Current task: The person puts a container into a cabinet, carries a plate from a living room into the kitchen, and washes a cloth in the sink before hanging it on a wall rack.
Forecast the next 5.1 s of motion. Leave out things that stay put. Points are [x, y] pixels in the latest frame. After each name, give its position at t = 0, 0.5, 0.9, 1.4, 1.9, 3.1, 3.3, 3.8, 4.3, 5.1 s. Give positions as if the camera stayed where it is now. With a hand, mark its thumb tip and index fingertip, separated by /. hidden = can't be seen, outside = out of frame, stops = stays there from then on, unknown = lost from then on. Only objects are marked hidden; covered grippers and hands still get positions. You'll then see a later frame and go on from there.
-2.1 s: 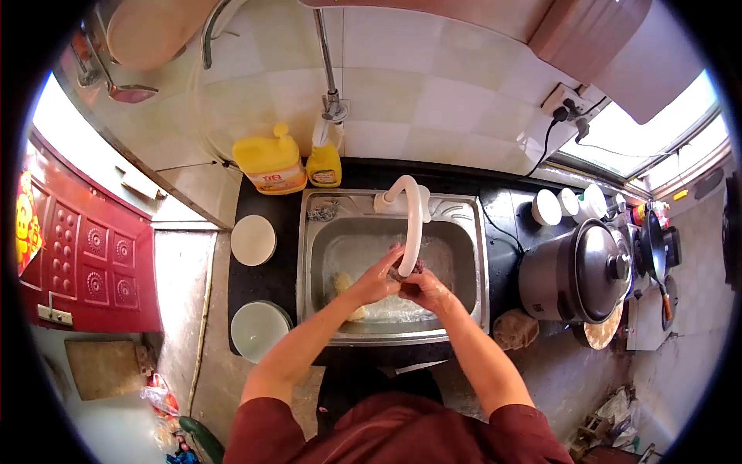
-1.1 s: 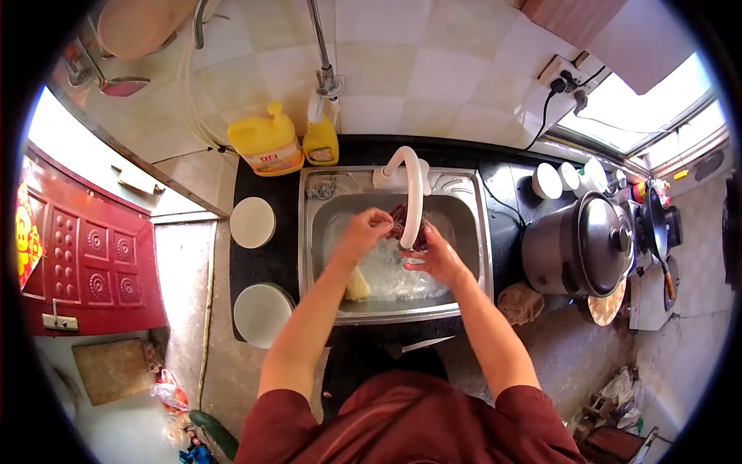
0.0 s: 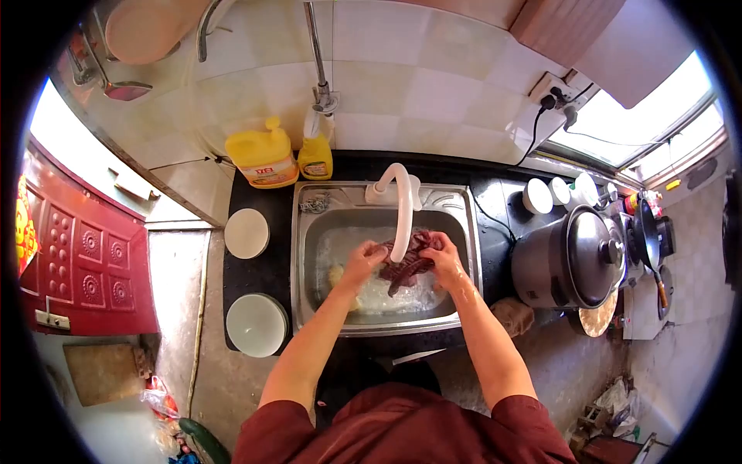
dark red checked dishcloth: [407, 262] [394, 279] [389, 273] [393, 274] [393, 273] [375, 257] [387, 263] [409, 257] [391, 274] [399, 274]
left hand: [385, 251]/[386, 249] [393, 251]/[386, 249] [388, 242]/[384, 236] [392, 243]/[398, 245] [390, 250]/[391, 242] [359, 255]/[362, 257] [363, 263]/[359, 255] [381, 258]/[383, 252] [391, 247]/[390, 245] [425, 284]/[422, 277]
right hand: [420, 252]/[423, 237] [400, 255]/[390, 259] [398, 246]/[386, 253] [395, 244]/[391, 250] [389, 268]/[383, 264] [409, 250]/[410, 256] [404, 243]/[401, 253] [431, 247]/[427, 250] [404, 244]/[389, 252] [412, 253]/[392, 259]

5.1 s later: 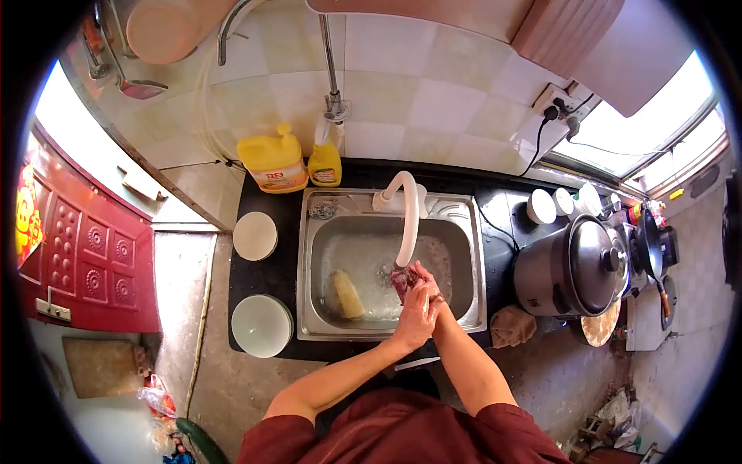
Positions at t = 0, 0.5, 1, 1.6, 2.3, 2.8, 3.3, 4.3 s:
dark red checked dishcloth: [403, 281] [410, 277] [380, 267] [409, 268] [399, 281] [378, 262] [412, 275] [417, 294]
left hand: [429, 289]/[426, 283] [413, 275]/[408, 262] [353, 261]/[355, 250] [395, 266]/[392, 256] [406, 274]/[406, 257] [384, 278]/[374, 270] [403, 296]/[397, 264] [411, 303]/[416, 283]
right hand: [417, 260]/[397, 265] [408, 259]/[399, 264] [404, 262]/[404, 262] [437, 251]/[428, 253] [391, 283]/[388, 269] [419, 243]/[414, 227] [402, 284]/[398, 275] [424, 297]/[430, 290]

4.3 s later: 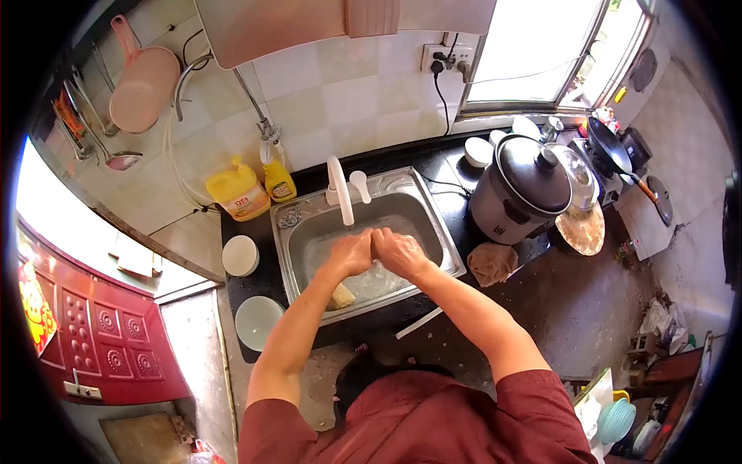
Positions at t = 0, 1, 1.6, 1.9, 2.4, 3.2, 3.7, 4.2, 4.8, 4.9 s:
dark red checked dishcloth: [373, 247] [378, 267] [364, 272] [366, 282] [371, 266] [391, 282] [497, 341] [479, 407] [493, 435] [497, 443]
left hand: [371, 256]/[369, 239] [381, 231]/[389, 240] [356, 247]/[373, 246] [381, 245]/[392, 246] [359, 236]/[365, 242] [389, 266]/[391, 267] [453, 339]/[455, 338] [486, 389]/[484, 384] outside outside
right hand: [380, 248]/[383, 241] [365, 279]/[371, 270] [356, 280]/[360, 290] [357, 297]/[366, 290] [369, 273]/[379, 264] [381, 292]/[397, 277] [548, 332]/[537, 322] [530, 401]/[541, 402] [481, 421]/[490, 402] [477, 436]/[500, 413]

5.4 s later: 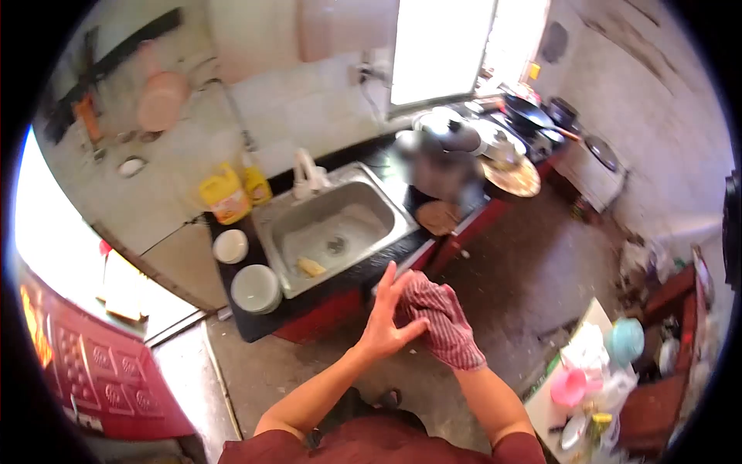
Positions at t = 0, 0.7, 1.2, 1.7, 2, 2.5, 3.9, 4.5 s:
dark red checked dishcloth: [438, 317] [213, 343] [108, 338] [83, 286] [82, 255] [69, 213] [54, 153] [58, 146]
left hand: [428, 319]/[410, 273] [157, 342]/[161, 330] [91, 336]/[84, 324] [60, 252]/[60, 250] [67, 251]/[67, 248] [49, 213]/[50, 207] unknown
right hand: [423, 311]/[417, 291] [233, 337]/[230, 324] [99, 307]/[90, 296] [82, 276]/[81, 268] [85, 233]/[84, 232] [65, 175]/[70, 172] [47, 131]/[54, 124] [51, 135]/[57, 123]

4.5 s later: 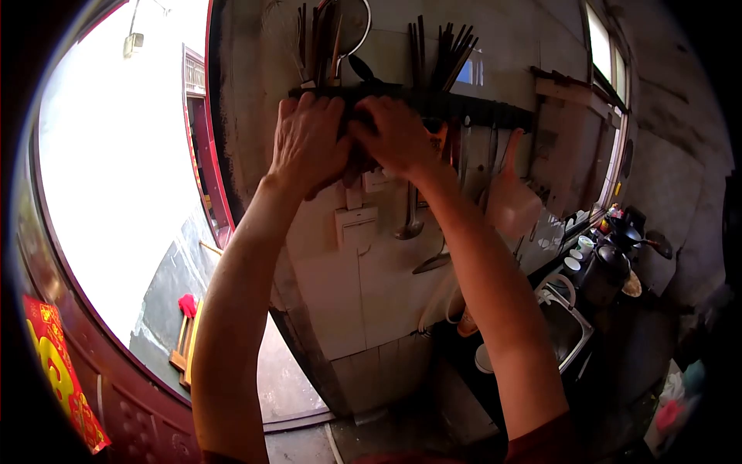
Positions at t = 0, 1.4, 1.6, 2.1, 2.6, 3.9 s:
left hand: [346, 132]/[339, 116] [384, 264]/[382, 261] [410, 338]/[414, 340] [486, 372]/[487, 374] [596, 422]/[597, 418] [662, 335]/[660, 336]
right hand: [353, 119]/[362, 111] [421, 368]/[415, 360] [459, 383]/[455, 378] [526, 411]/[523, 412] [581, 440]/[578, 440] [659, 345]/[657, 349]

